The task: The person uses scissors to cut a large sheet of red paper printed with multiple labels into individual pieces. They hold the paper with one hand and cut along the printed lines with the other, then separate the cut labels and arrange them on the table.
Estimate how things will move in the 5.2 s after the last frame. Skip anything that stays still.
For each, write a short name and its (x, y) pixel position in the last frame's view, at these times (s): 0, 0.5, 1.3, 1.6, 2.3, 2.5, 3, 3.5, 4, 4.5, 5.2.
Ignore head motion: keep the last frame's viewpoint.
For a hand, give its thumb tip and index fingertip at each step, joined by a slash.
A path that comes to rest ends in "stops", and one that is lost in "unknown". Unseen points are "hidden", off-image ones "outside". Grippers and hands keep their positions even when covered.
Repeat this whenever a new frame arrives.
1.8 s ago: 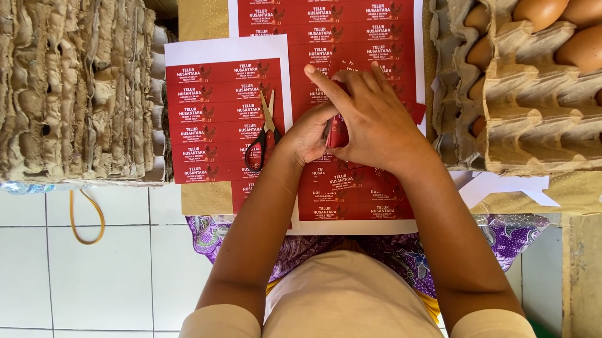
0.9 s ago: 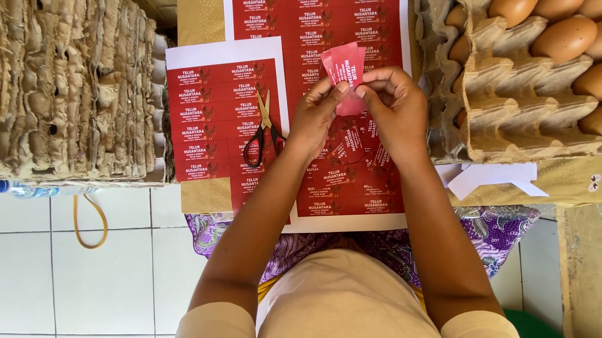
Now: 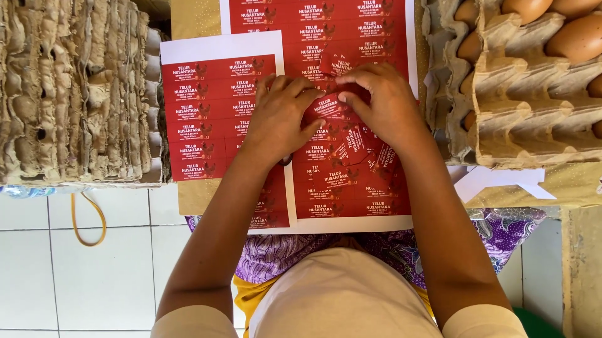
small stack of cut red labels: (331, 101) (343, 82) (347, 62) (350, 74) (348, 74) (343, 64) (338, 63) (340, 73) (342, 98) (345, 96) (333, 100)
left hand: (324, 125)/(321, 92) (328, 107)/(325, 76) (334, 70)/(331, 45) (332, 81)/(339, 54) (331, 82)/(329, 62) (328, 82)/(330, 56) (322, 81)/(326, 56) (322, 80)/(324, 73) (332, 111)/(331, 70) (342, 115)/(343, 80) (342, 184)/(337, 164)
right hand: (338, 101)/(337, 82) (372, 85)/(373, 54) (384, 79)/(377, 72) (402, 87)/(393, 70) (406, 84)/(396, 53) (403, 80)/(397, 52) (402, 78)/(397, 54) (403, 76)/(400, 50) (397, 81)/(401, 44) (402, 147)/(386, 117) (387, 165)/(378, 148)

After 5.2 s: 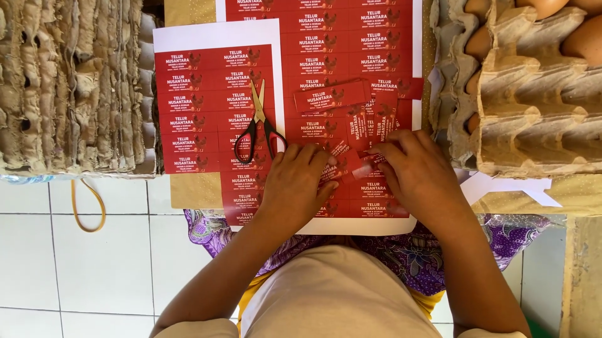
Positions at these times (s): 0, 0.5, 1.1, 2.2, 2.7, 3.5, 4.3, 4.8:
cut red label: (334, 165) (332, 153) (335, 147) (341, 95) hidden hidden hidden hidden
cut red label: (373, 161) (383, 137) (353, 154) (360, 132) (337, 94) hidden hidden hidden
cut red label: (357, 129) (357, 129) (357, 129) (357, 129) (357, 129) (357, 129) (381, 134) (378, 138)
cut red label: (384, 125) (384, 125) (384, 125) (384, 125) (384, 125) (384, 125) (384, 137) (382, 145)
left hand: (335, 183)/(331, 163) (324, 154)/(322, 151) (329, 143)/(329, 145) (334, 93)/(334, 88) (327, 91)/(331, 65) (330, 147)/(329, 128) (333, 167)/(338, 135) (325, 172)/(348, 139)
right hand: (384, 166)/(375, 148) (383, 148)/(384, 145) (360, 155)/(352, 172) (372, 150)/(369, 118) (354, 111)/(346, 89) (363, 165)/(362, 149) (373, 149)/(401, 106) (384, 158)/(415, 95)

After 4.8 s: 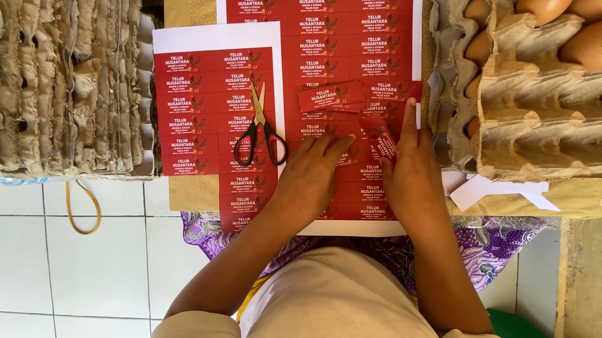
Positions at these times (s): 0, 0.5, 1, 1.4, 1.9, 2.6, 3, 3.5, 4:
cut red label: (381, 141) (376, 138) (341, 138) (339, 146) (327, 143) (322, 140) (334, 142) (329, 164) (334, 166)
cut red label: (385, 147) (368, 162) (390, 138) (350, 145) (385, 132) (350, 145) (342, 141) (331, 165) (336, 168)
left hand: (326, 174)/(349, 141) (341, 158)/(341, 119) (332, 152)/(333, 134) (340, 160)/(337, 148) (328, 151)/(323, 147) (331, 152)/(322, 149) (320, 145)/(317, 130) (315, 165)/(319, 141) (327, 174)/(327, 146)
right hand: (385, 160)/(417, 99) (384, 163)/(433, 99) (396, 151)/(393, 138) (358, 155)/(359, 144) (370, 146)/(378, 139) (373, 151)/(425, 122) (353, 150)/(357, 141) (343, 176)/(341, 149) (342, 177)/(342, 143)

